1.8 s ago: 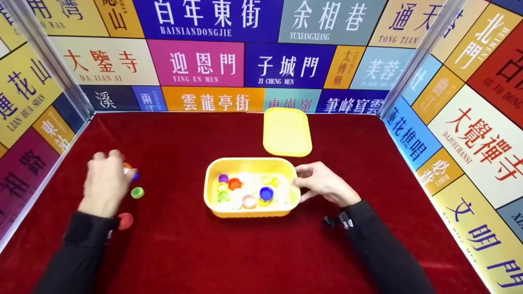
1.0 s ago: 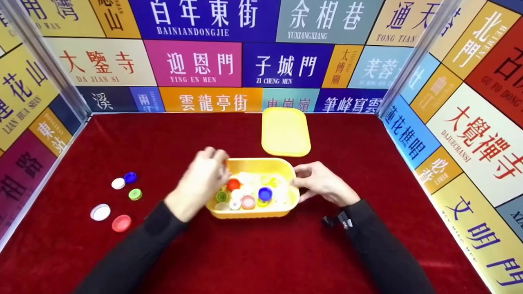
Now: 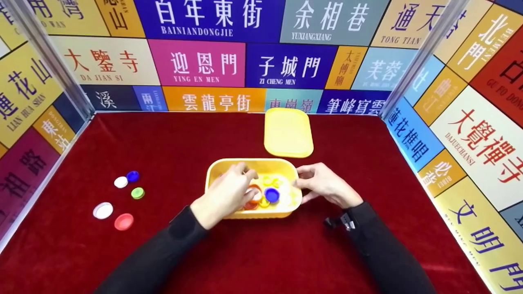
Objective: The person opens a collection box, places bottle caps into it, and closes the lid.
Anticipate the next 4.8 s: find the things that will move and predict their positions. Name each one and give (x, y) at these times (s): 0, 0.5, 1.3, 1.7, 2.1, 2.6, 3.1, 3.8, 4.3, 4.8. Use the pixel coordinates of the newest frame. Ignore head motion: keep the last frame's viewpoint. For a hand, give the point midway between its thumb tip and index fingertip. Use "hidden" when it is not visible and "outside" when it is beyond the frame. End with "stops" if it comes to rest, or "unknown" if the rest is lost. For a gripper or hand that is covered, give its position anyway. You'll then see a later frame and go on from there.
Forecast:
small blue bottle cap: (132, 176) (132, 176) (132, 176) hidden hidden hidden hidden (172, 161) (222, 178) (233, 190)
left hand: (262, 181) (257, 175) (212, 154) (181, 153) (155, 163) (149, 171) (148, 170) (184, 157) (233, 175) (244, 187)

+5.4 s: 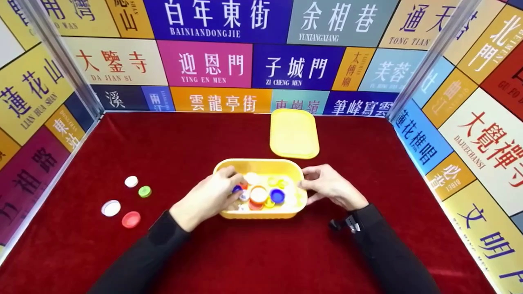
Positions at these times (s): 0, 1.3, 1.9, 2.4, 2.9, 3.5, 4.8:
small white bottle cap: (131, 181) (131, 181) hidden hidden hidden (154, 167) (227, 193)
left hand: (248, 185) (189, 154) (155, 164) (142, 173) (142, 174) (164, 162) (245, 188)

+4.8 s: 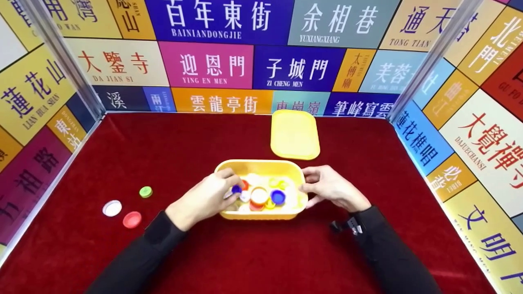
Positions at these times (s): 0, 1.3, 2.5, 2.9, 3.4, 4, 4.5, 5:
green bottle cap: (145, 192) hidden (148, 190) (159, 181) (195, 171) (237, 185) (245, 197) (245, 197)
left hand: (246, 188) (181, 177) (157, 188) (170, 178) (203, 169) (246, 183) (249, 186) (241, 183)

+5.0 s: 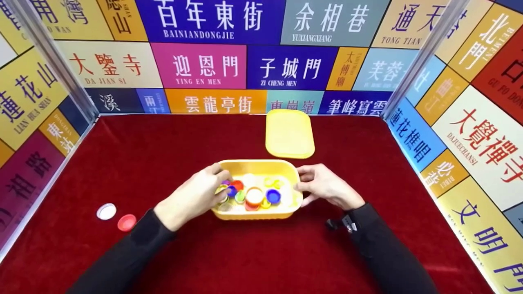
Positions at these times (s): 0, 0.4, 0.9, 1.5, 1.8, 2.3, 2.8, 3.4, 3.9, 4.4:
large white bottle cap: (106, 212) (106, 212) (106, 212) hidden hidden hidden (151, 182) (213, 172) (249, 178) (255, 179)
left hand: (236, 184) (220, 178) (188, 177) (135, 195) (125, 203) (125, 201) (159, 176) (225, 166) (258, 175) (263, 176)

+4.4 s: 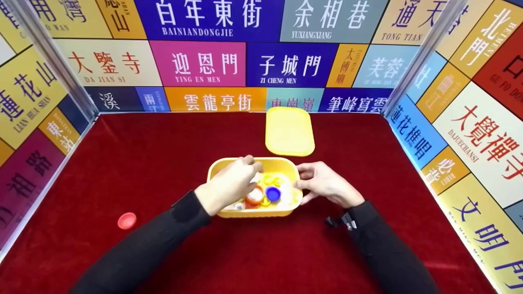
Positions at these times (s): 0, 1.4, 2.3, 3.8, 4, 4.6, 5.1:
pinkish red bottle cap: (127, 220) (127, 220) hidden (178, 182) (200, 177) (247, 178) (235, 178)
left hand: (262, 174) (223, 173) (161, 198) (194, 177) (215, 171) (259, 174) (249, 171)

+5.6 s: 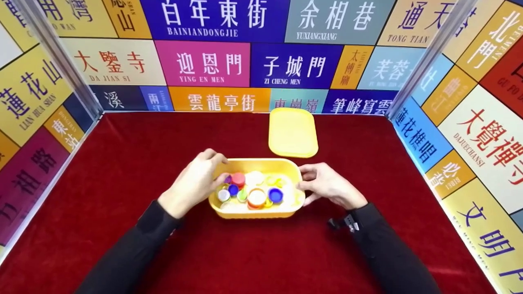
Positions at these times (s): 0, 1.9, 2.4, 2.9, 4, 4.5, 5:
yellow plastic box: (257, 188) (259, 183) (267, 181) (267, 183) (258, 184) stops
left hand: (233, 166) (225, 166) (226, 165) (222, 165) stops
right hand: (298, 178) (303, 170) (304, 169) (300, 169) (299, 174) (315, 141) (312, 136)

